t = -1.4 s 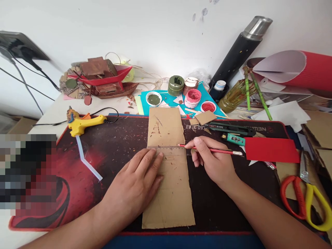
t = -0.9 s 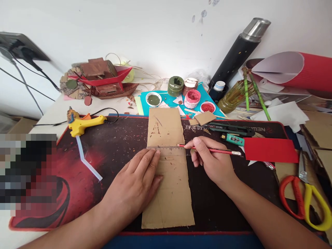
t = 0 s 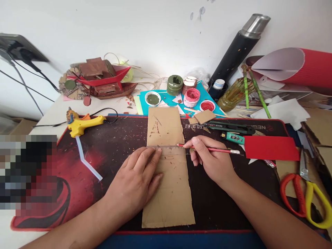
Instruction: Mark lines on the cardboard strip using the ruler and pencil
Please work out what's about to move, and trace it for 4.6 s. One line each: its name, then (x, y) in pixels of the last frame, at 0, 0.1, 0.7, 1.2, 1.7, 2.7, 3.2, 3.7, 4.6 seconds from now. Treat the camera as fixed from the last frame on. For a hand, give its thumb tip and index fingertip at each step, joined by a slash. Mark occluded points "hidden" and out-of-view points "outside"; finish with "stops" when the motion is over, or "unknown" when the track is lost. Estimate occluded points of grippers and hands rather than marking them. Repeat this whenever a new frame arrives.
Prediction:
red pencil: (209, 149) (208, 149) (208, 149) (208, 149) (208, 149) (208, 147) (217, 146) stops
clear plastic ruler: (167, 151) (167, 151) (167, 151) (167, 151) (167, 151) (166, 151) (171, 151) (172, 157) (174, 158)
left hand: (158, 170)/(161, 150) (158, 170)/(162, 150) (158, 169)/(164, 150) (161, 168)/(167, 150) (159, 173)/(160, 156) (159, 175)/(158, 157) (160, 175)/(159, 157) (160, 174)/(162, 161) (159, 175)/(165, 161)
right hand: (191, 137)/(184, 149) (191, 137)/(183, 149) (190, 137)/(184, 149) (191, 137)/(184, 149) (191, 137)/(184, 150) (191, 135)/(183, 147) (201, 132)/(190, 144) stops

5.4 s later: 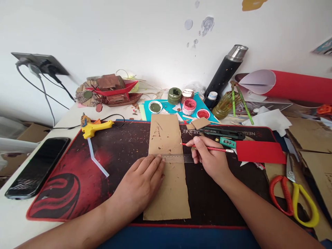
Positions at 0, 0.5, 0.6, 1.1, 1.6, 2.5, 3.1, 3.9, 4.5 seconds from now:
red pencil: (207, 147) (207, 148) (207, 148) (206, 147) (186, 148) (179, 149) (179, 149) (202, 134) (202, 137)
right hand: (194, 136)/(186, 147) (192, 137)/(186, 148) (192, 137)/(186, 148) (193, 135)/(185, 146) (170, 138)/(166, 151) (165, 139)/(160, 150) (165, 139)/(160, 150) (191, 121)/(183, 134) (190, 124)/(182, 136)

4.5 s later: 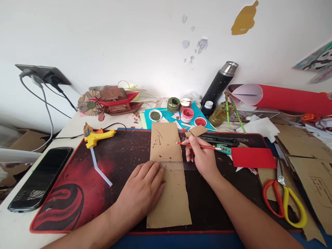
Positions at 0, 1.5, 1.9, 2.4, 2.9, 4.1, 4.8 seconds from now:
red pencil: (200, 146) (200, 147) (195, 149) (201, 151) (206, 150) (204, 142) (202, 144)
clear plastic ruler: (175, 165) (174, 165) (173, 170) (173, 162) (170, 149) stops
long brown cardboard strip: (167, 171) (167, 171) (167, 173) (166, 178) (166, 178) (166, 175) (166, 175)
left hand: (162, 179)/(165, 168) (160, 184)/(165, 168) (159, 193)/(164, 175) (163, 180)/(163, 163) (170, 169)/(170, 152) (166, 172)/(163, 152) (165, 172)/(162, 152)
right hand: (189, 134)/(182, 144) (191, 138)/(182, 143) (186, 141)/(179, 146) (192, 140)/(182, 144) (197, 138)/(186, 143) (195, 131)/(187, 139) (193, 133)/(186, 140)

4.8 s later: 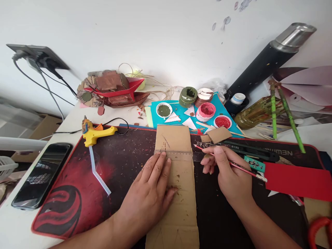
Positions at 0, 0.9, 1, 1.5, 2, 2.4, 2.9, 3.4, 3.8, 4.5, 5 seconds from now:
red pencil: (229, 163) (227, 162) (228, 162) (229, 161) (229, 161) (221, 163) (191, 155) stops
right hand: (216, 145)/(203, 151) (213, 145)/(201, 151) (214, 145)/(202, 151) (214, 144)/(201, 151) (214, 144)/(202, 150) (205, 147)/(194, 155) (176, 142)/(169, 155) stops

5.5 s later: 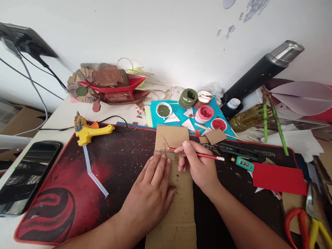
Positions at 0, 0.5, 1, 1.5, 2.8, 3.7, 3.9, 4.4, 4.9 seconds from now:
red pencil: (196, 154) (205, 155) (210, 153) (212, 152) (206, 154) stops
right hand: (183, 141)/(174, 154) (193, 141)/(183, 154) (199, 139)/(188, 155) (201, 137)/(191, 154) (194, 140)/(185, 155) stops

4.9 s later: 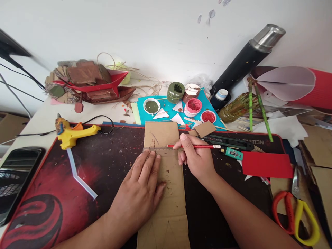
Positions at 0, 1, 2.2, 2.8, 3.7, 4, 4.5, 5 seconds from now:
red pencil: (193, 146) (197, 144) (179, 152) (178, 152) (178, 152) (179, 153) (186, 147) (190, 144)
right hand: (180, 133)/(174, 149) (185, 131)/(178, 147) (164, 142)/(158, 155) (163, 142)/(157, 154) (163, 142)/(157, 155) (163, 142)/(157, 156) (175, 135)/(166, 149) (181, 134)/(174, 145)

